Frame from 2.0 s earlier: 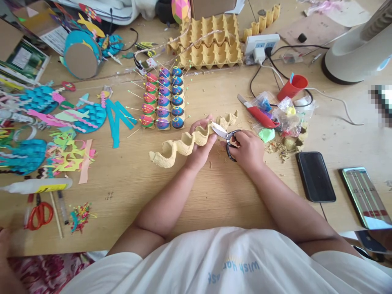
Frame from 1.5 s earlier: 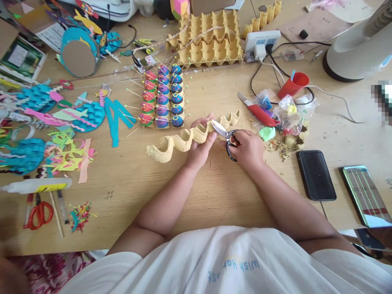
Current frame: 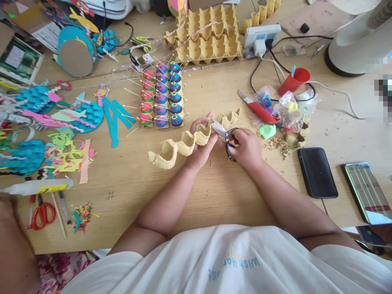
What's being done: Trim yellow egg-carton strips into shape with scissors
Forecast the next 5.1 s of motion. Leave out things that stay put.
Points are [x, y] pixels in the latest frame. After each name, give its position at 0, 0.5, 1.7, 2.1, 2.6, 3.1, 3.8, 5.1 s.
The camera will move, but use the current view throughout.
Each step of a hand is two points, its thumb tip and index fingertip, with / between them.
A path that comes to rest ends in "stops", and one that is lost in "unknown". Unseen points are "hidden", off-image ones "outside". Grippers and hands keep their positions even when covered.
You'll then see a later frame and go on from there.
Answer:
yellow six-cup egg-carton strip: [195, 136] [194, 136] [192, 135] [192, 135] [191, 135] [187, 131] [188, 130] [212, 141]
black-handled scissors: [226, 135] [226, 135] [226, 135] [227, 135] [235, 132] [227, 134] [227, 133] [240, 128]
left hand: [218, 136]/[211, 122] [215, 135]/[209, 121] [214, 133]/[207, 117] [213, 133]/[207, 117] [211, 132]/[206, 120] [210, 132]/[207, 116] [214, 133]/[206, 117] [223, 141]/[214, 128]
right hand: [221, 140]/[231, 143] [221, 139]/[232, 143] [222, 138]/[231, 142] [223, 138]/[233, 144] [224, 134]/[235, 141] [221, 138]/[229, 139] [221, 135]/[232, 138] [230, 134]/[229, 142]

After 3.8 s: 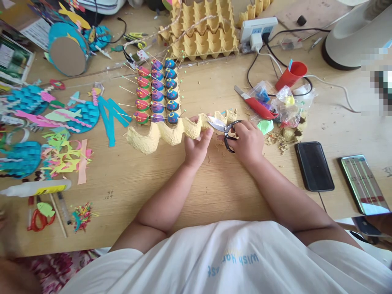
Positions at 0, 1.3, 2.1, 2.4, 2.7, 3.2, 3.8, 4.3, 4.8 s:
yellow six-cup egg-carton strip: [185, 127] [210, 138] [226, 130] [212, 133] [208, 131] stops
black-handled scissors: [225, 129] [238, 124] [247, 118] [234, 130] [226, 131] [221, 134] stops
left hand: [211, 130]/[203, 113] [221, 138]/[211, 124] [218, 132]/[214, 127] [215, 122]/[212, 122] [208, 120]/[208, 121] stops
right hand: [219, 132]/[230, 135] [228, 130]/[227, 138] [233, 124]/[232, 130] [220, 133]/[228, 137] [219, 136]/[226, 136] [219, 139]/[225, 137] [221, 137]/[228, 139] stops

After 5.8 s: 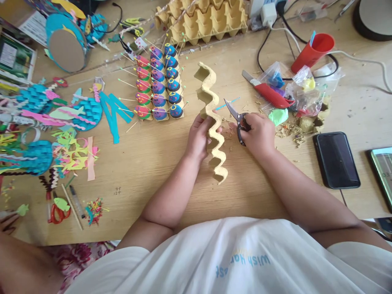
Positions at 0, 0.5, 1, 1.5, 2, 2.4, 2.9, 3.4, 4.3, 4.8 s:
yellow six-cup egg-carton strip: [213, 124] [210, 125] [211, 125] [217, 127] [221, 129] [222, 130] [221, 130] stops
black-handled scissors: [238, 120] [236, 120] [229, 126] [236, 120] [237, 118] [238, 119] [237, 118] [238, 118] [243, 115] [239, 119]
left hand: [215, 110]/[215, 114] [211, 107]/[211, 112] [215, 115]/[216, 115] [220, 115]/[220, 119] [226, 118]/[223, 120] [229, 118]/[223, 121] [228, 119]/[222, 122] [227, 118]/[222, 122] [223, 116]/[221, 119] [225, 121]/[224, 123]
right hand: [231, 123]/[241, 130] [229, 123]/[238, 125] [225, 129]/[232, 128] [229, 122]/[240, 125] [232, 123]/[241, 126] [233, 124]/[239, 126] [232, 123]/[243, 129] [233, 123]/[245, 129] [232, 117]/[249, 128] [230, 123]/[243, 126]

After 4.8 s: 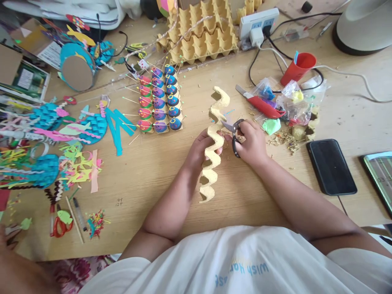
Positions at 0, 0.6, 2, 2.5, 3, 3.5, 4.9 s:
yellow six-cup egg-carton strip: [214, 142] [216, 143] [213, 141] [219, 146] [219, 152] [212, 155] [151, 111]
black-handled scissors: [233, 130] [232, 129] [235, 127] [249, 125] [242, 132] [262, 118] [236, 127]
left hand: [219, 133]/[219, 135] [221, 132]/[218, 134] [219, 130]/[214, 130] [225, 137]/[218, 120] [223, 135]/[224, 136] [220, 144]/[224, 142] [201, 128]/[193, 115]
right hand: [225, 134]/[237, 136] [227, 132]/[236, 134] [224, 131]/[240, 135] [233, 126]/[236, 123] [225, 135]/[231, 129] [241, 122]/[244, 112] [223, 137]/[230, 133]

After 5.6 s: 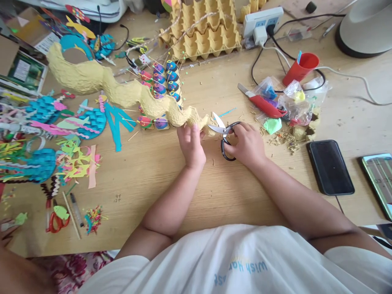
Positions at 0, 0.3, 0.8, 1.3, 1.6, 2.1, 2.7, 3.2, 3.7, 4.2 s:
yellow six-cup egg-carton strip: [144, 98] [142, 93] [142, 96] [137, 110] [140, 114] [142, 118] [143, 119] [150, 114] [177, 86] [214, 87]
black-handled scissors: [224, 131] [223, 133] [224, 133] [231, 130] [227, 131] [228, 131] [229, 132] [235, 127] [239, 133] [241, 132]
left hand: [193, 123]/[188, 116] [193, 122]/[190, 119] [192, 123]/[188, 117] [194, 124]/[184, 116] [197, 125]/[185, 117] [199, 128]/[182, 116] [199, 127]/[183, 117] [197, 125]/[190, 116] [201, 125]/[206, 119] [225, 132]/[225, 117]
right hand: [223, 141]/[227, 135] [223, 142]/[228, 136] [226, 139]/[232, 139] [226, 134]/[233, 137] [223, 137]/[230, 136] [226, 135]/[235, 139] [226, 136]/[236, 142] [226, 130]/[240, 138] [221, 143]/[225, 136] [221, 143]/[231, 138]

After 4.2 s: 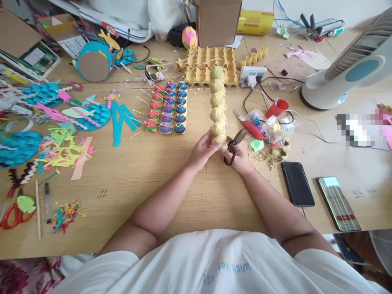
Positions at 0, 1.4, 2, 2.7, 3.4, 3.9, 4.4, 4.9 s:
yellow six-cup egg-carton strip: [218, 108] [214, 107] [209, 105] [204, 104] stops
black-handled scissors: [233, 145] [221, 144] stops
left hand: [222, 142]/[222, 131] [205, 130]/[209, 124] [206, 130]/[206, 126] [200, 128]/[202, 123] [200, 127]/[202, 122] [200, 127]/[202, 123] stops

